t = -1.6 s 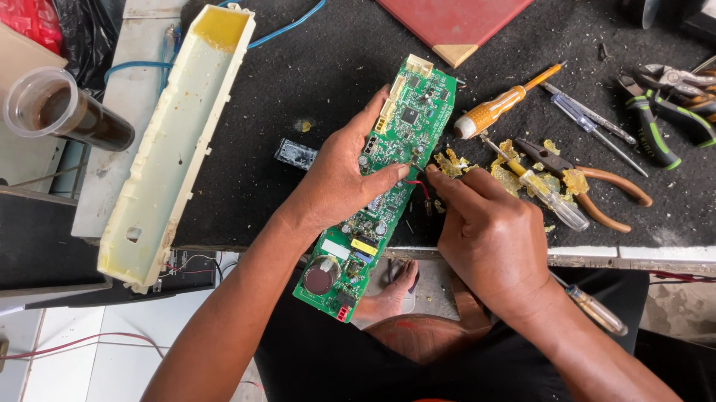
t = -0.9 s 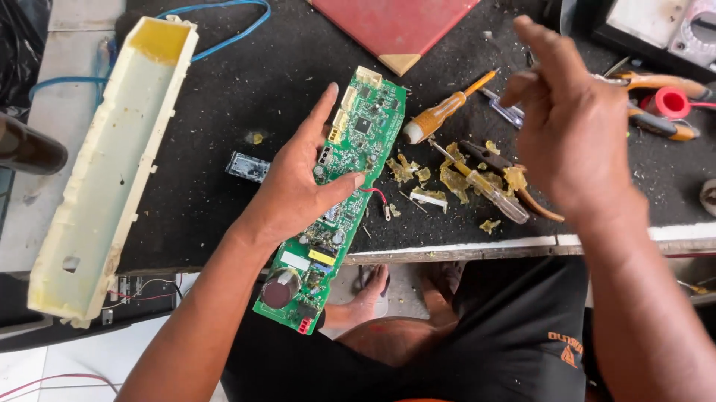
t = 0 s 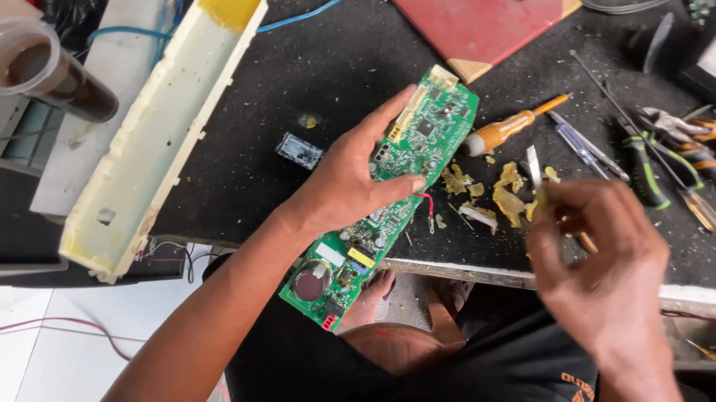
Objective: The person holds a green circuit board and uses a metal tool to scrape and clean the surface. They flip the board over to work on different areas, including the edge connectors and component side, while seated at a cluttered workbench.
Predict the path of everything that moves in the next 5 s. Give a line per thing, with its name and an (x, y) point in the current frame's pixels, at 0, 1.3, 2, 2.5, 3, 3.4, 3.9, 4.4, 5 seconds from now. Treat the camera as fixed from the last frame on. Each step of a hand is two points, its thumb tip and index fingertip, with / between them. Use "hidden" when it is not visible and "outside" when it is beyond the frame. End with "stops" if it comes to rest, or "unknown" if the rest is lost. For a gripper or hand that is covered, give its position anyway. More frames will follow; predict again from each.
flat screwdriver with clear yellowish handle: (544, 203) (467, 221) (463, 215) (458, 214) (456, 213) (462, 214) (471, 208) stops
left hand: (422, 179)/(412, 90) (419, 178)/(410, 95) (418, 181)/(413, 100) (418, 183)/(410, 100) (419, 181)/(411, 101) (419, 181)/(413, 102) (419, 182)/(413, 99) (421, 181)/(416, 100) (422, 183)/(420, 106)
right hand: (543, 216)/(538, 199) (467, 235)/(452, 199) (472, 228)/(448, 199) (467, 230)/(443, 197) (465, 226)/(440, 191) (453, 235)/(418, 177) (473, 218)/(446, 176) (503, 223)/(474, 170) (483, 217)/(456, 187)

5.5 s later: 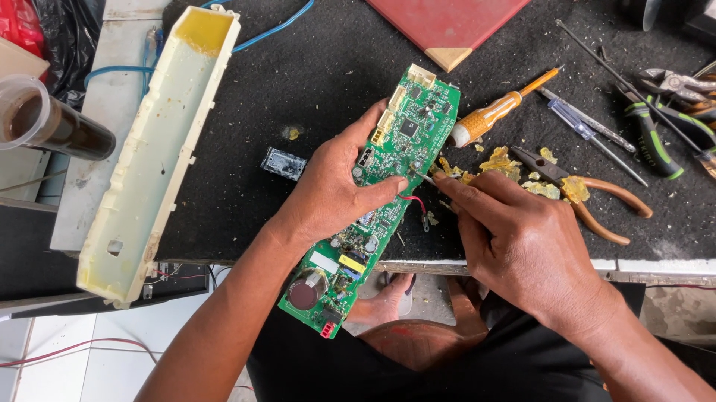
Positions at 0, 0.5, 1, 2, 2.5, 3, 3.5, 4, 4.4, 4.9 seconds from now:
right hand: (468, 204)/(433, 177) (467, 201)/(432, 173) (467, 199)/(430, 174) (469, 206)/(433, 173) (467, 202)/(430, 171) (462, 200)/(427, 170) (457, 204)/(422, 170) (456, 195)/(426, 173) (470, 208)/(437, 174) (461, 192)/(432, 174)

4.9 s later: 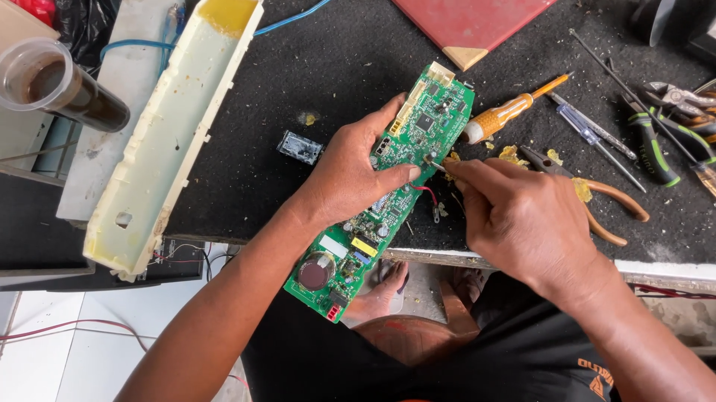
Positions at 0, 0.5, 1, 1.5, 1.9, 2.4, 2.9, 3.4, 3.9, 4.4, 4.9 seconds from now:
flat screwdriver with clear yellowish handle: (465, 184) (463, 184) (466, 191) (472, 191) (470, 189) (467, 184) (459, 183) (458, 186) (472, 192) (483, 191) (460, 189)
right hand: (473, 185)/(446, 166) (449, 170)/(461, 188) (451, 176)/(459, 190) (458, 182)/(454, 179) (460, 183)/(449, 178) (455, 178)/(459, 182) (436, 162)/(454, 180) (440, 164)/(458, 191) (443, 170)/(462, 194) (468, 181)/(465, 177) (463, 176)/(444, 170)

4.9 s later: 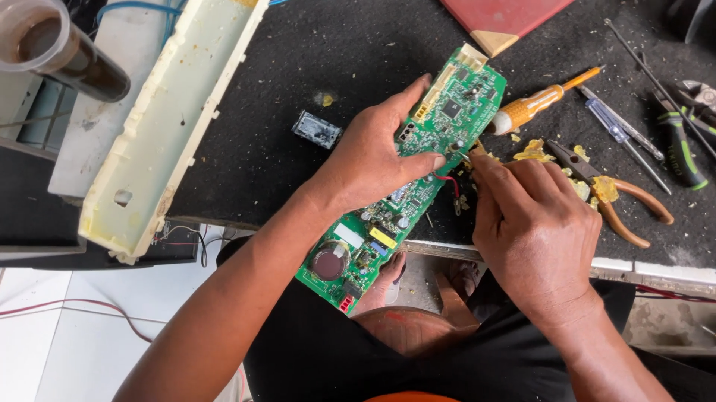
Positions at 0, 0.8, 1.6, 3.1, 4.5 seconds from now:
flat screwdriver with clear yellowish handle: (487, 182) (474, 182) (473, 177) (476, 177) (488, 174)

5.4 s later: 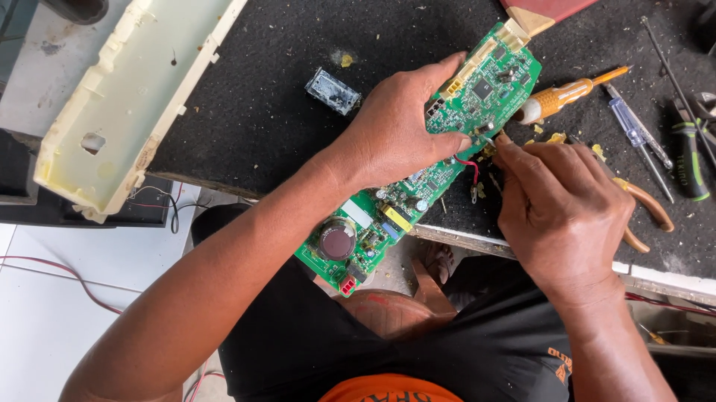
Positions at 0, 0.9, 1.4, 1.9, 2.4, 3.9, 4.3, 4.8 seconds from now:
green circuit board: (418, 161) (419, 163) (466, 157) (403, 241) (432, 289) (497, 340) outside (532, 393)
flat screwdriver with clear yellowish handle: (512, 168) (505, 168) (565, 235) (524, 328) (519, 358) (568, 391) (571, 397) outside
left hand: (469, 140)/(458, 51) (468, 140)/(457, 49) (485, 168)/(488, 44) (438, 231)/(426, 194) (462, 292)/(457, 261) (524, 368)/(548, 309) outside/(586, 363) outside/(552, 324)
right hand: (522, 156)/(497, 145) (494, 158)/(484, 147) (559, 224)/(556, 212) (512, 329)/(505, 294) (499, 349)/(505, 293) (532, 360)/(533, 343) (520, 359)/(527, 348) (521, 373)/(534, 363)

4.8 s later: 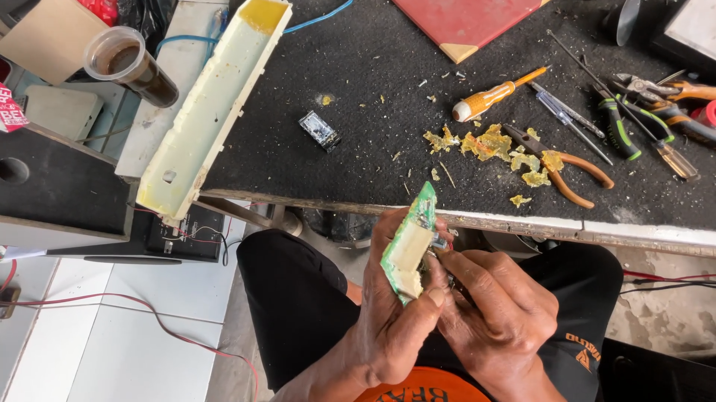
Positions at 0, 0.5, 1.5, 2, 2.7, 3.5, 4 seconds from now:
green circuit board: (414, 255) (386, 267) (383, 275) (377, 278) (389, 292) (413, 318) (426, 320)
flat screwdriver with clear yellowish handle: (461, 286) (491, 278) (485, 279) (474, 280) (437, 300) hidden hidden
left hand: (434, 287)/(431, 217) (386, 232)/(408, 207) (389, 224)/(413, 236) (394, 261)/(415, 249) (407, 307)/(409, 275) (423, 338)/(434, 277) (433, 337)/(441, 278)
right hand: (430, 264)/(443, 260) (462, 255)/(468, 253) (451, 262)/(455, 253) (464, 275)/(452, 248) (477, 310)/(437, 294) (484, 321)/(463, 298) (479, 321)/(481, 312)

